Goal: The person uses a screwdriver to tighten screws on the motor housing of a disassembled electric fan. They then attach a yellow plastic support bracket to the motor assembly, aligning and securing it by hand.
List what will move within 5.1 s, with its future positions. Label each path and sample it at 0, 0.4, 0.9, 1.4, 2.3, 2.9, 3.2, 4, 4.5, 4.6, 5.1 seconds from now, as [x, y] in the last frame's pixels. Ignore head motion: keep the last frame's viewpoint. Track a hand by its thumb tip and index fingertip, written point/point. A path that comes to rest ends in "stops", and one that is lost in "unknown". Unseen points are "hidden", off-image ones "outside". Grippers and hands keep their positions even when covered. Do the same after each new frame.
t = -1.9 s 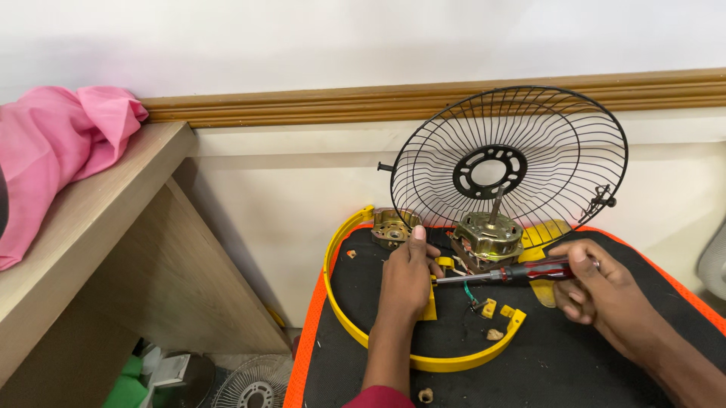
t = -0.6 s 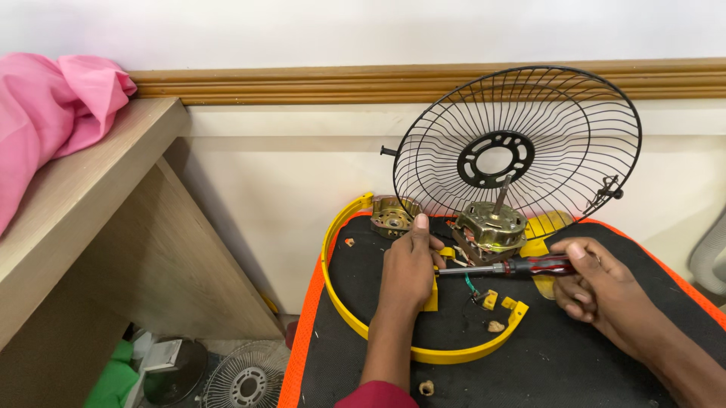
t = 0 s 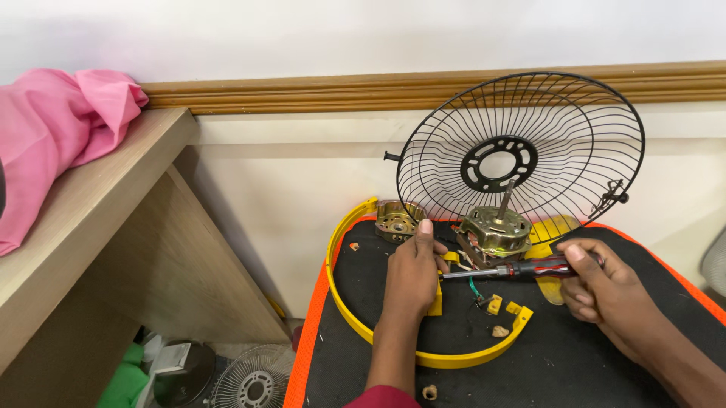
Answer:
right hand: [573, 251]/[555, 255] [569, 250]/[557, 266] [569, 256]/[558, 262] [571, 257]/[562, 259] [572, 256]/[563, 256] [566, 250]/[553, 259] [584, 253]/[562, 267] [577, 258]/[562, 259] [562, 238]/[549, 254] [561, 241]/[551, 254] [568, 256]/[561, 257]

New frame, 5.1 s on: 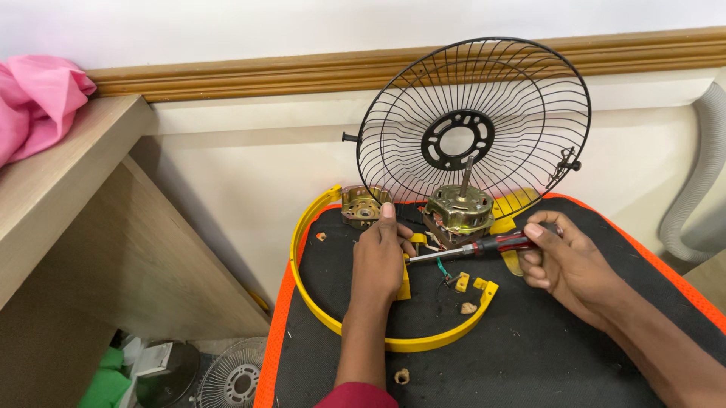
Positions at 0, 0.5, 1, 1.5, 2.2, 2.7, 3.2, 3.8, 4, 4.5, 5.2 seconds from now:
red and black screwdriver: [483, 246] [484, 244] [484, 248] [482, 248] [489, 236] [498, 230] [497, 218] [479, 233] [480, 237] stops
yellow plastic mounting block: [404, 280] [404, 280] [405, 280] [404, 279] [399, 260] [408, 246] [376, 239] [385, 250] [388, 256] [393, 258] [397, 256]
left hand: [385, 202]/[409, 242] [383, 202]/[407, 242] [387, 202]/[409, 242] [385, 203]/[408, 242] [364, 196]/[393, 217] [435, 252]/[389, 214] [349, 201]/[378, 214] [373, 213]/[392, 228] [381, 220]/[396, 236] [384, 221]/[399, 238] [390, 220]/[402, 239]
right hand: [536, 229]/[530, 231] [542, 237]/[537, 229] [536, 237]/[531, 232] [526, 224]/[523, 231] [531, 216]/[532, 235] [542, 214]/[552, 234] [563, 204]/[541, 231] [540, 224]/[532, 225] [547, 214]/[526, 225] [532, 224]/[518, 228] [538, 212]/[517, 221]

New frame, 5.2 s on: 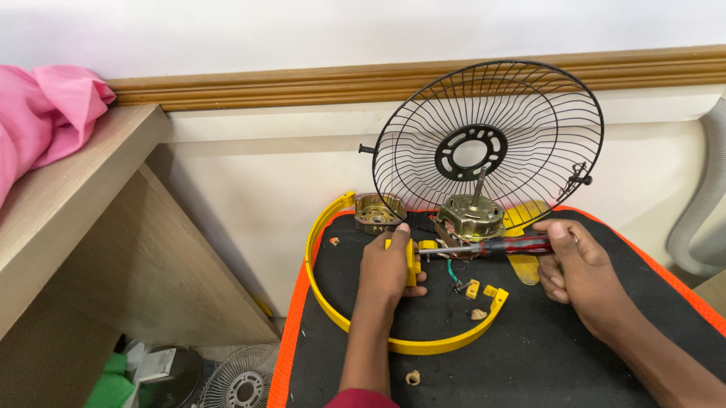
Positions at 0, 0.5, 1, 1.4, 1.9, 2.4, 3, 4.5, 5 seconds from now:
left hand: [403, 225]/[415, 244] [405, 226]/[411, 245] [403, 225]/[409, 240] [403, 222]/[412, 241] [405, 222]/[410, 236] [404, 222]/[412, 238] [407, 223]/[415, 240] [401, 222]/[408, 234] [400, 222]/[403, 234]
right hand: [549, 220]/[528, 229] [534, 233]/[527, 248] [538, 238]/[532, 251] [541, 232]/[534, 249] [549, 238]/[540, 237] [555, 245]/[547, 238] [548, 226]/[530, 234] [554, 247]/[546, 243] [552, 224]/[526, 236]

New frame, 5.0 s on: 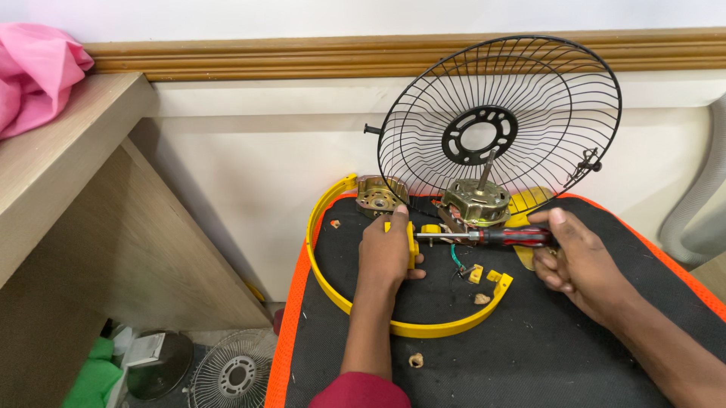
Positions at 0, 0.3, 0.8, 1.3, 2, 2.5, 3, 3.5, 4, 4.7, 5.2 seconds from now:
red and black screwdriver: [488, 236] [489, 234] [502, 230] [507, 234] [506, 230] [501, 227] [487, 233] [479, 242] [482, 241] [500, 237] [500, 234]
yellow plastic mounting block: [411, 245] [409, 242] [403, 239] [404, 238] [396, 240] [380, 233] [389, 234] [394, 236] [396, 235] [419, 240] [422, 236]
left hand: [401, 207]/[402, 219] [397, 203]/[401, 217] [380, 202]/[393, 219] [398, 200]/[412, 218] [381, 204]/[395, 217] [352, 207]/[376, 207] [371, 206]/[379, 215] [384, 211]/[388, 219] [381, 208]/[386, 215] [416, 217]/[414, 219] [422, 213]/[421, 220]
right hand: [554, 209]/[526, 222] [551, 223]/[537, 227] [571, 223]/[561, 219] [575, 211]/[563, 214] [576, 211]/[562, 216] [571, 214]/[557, 216] [544, 222]/[540, 216] [536, 240]/[527, 237] [528, 246]/[524, 240] [565, 234]/[561, 232] [563, 219]/[552, 233]

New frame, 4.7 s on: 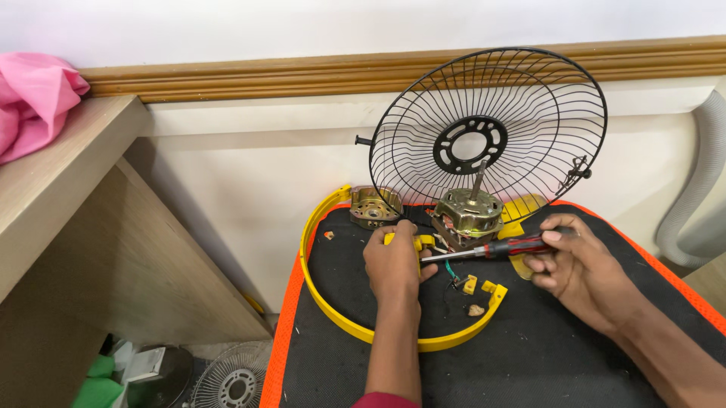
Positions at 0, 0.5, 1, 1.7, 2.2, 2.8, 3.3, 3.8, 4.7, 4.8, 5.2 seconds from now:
red and black screwdriver: [492, 249] [494, 247] [501, 245] [476, 262] [466, 260] stops
yellow plastic mounting block: [414, 252] [417, 247] [412, 245] [395, 246] [395, 244] [397, 246] [423, 245] [445, 254] [452, 247] [451, 247] [449, 256]
yellow knob with bolt: [425, 240] [425, 240] [425, 240] [425, 240] [425, 240] [417, 243] [471, 230] [463, 246] [471, 241] [470, 242] [463, 269]
left hand: [410, 229]/[409, 231] [416, 224]/[416, 231] [401, 216]/[408, 220] [374, 219]/[387, 222] [373, 219]/[388, 223] [375, 220]/[389, 221] [414, 218]/[418, 229] [437, 214]/[445, 236] [446, 219]/[442, 237] [446, 218]/[445, 238] [432, 216]/[438, 232]
right hand: [559, 242]/[556, 239] [557, 227]/[547, 241] [566, 230]/[555, 228] [531, 240]/[519, 251] [471, 247]/[473, 238] [428, 248]/[405, 227] [464, 236]/[461, 222] [469, 263]/[464, 234] [470, 255]/[469, 226] [468, 250]/[465, 242] [468, 267]/[470, 233]

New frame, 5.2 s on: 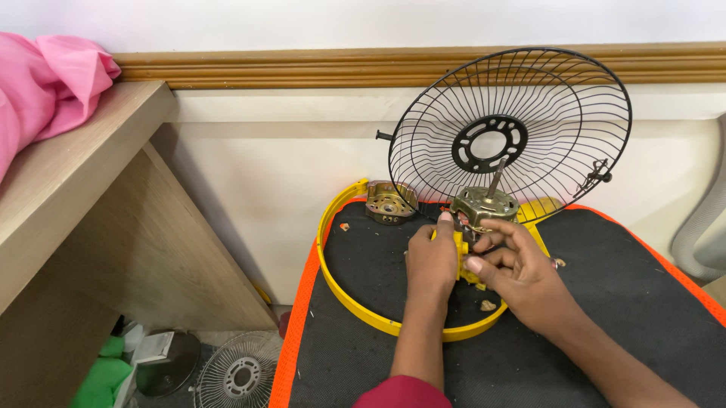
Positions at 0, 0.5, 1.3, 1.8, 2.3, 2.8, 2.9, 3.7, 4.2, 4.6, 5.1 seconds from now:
yellow plastic mounting block: [459, 255] [439, 249] [418, 220] [347, 200] [371, 235] [388, 242] [394, 243] [433, 239] [416, 238] [426, 239] [432, 240]
curved yellow support bracket: [352, 306] [352, 306] [359, 289] [466, 167] [452, 143] [495, 138] [496, 140] [489, 139] stops
yellow knob with bolt: [473, 269] [515, 254] hidden hidden hidden hidden [619, 211] [510, 219] [457, 222] [447, 224] [453, 227]
left hand: [445, 214]/[450, 231] [413, 212]/[438, 227] [391, 178]/[417, 191] [302, 170]/[335, 166] [345, 211]/[360, 205] [370, 211]/[388, 214] [376, 212]/[394, 213] [417, 207]/[432, 212] [398, 204]/[415, 209] [418, 204]/[428, 212] [413, 199]/[435, 215]
right hand: [479, 266]/[482, 233] [527, 228]/[498, 235] [462, 333]/[462, 320] [535, 207]/[521, 218] [585, 165]/[574, 197] [609, 177]/[594, 196] [605, 183]/[603, 202] [495, 220]/[503, 203] [448, 237]/[452, 204] [444, 238]/[445, 211] [450, 242]/[449, 215]

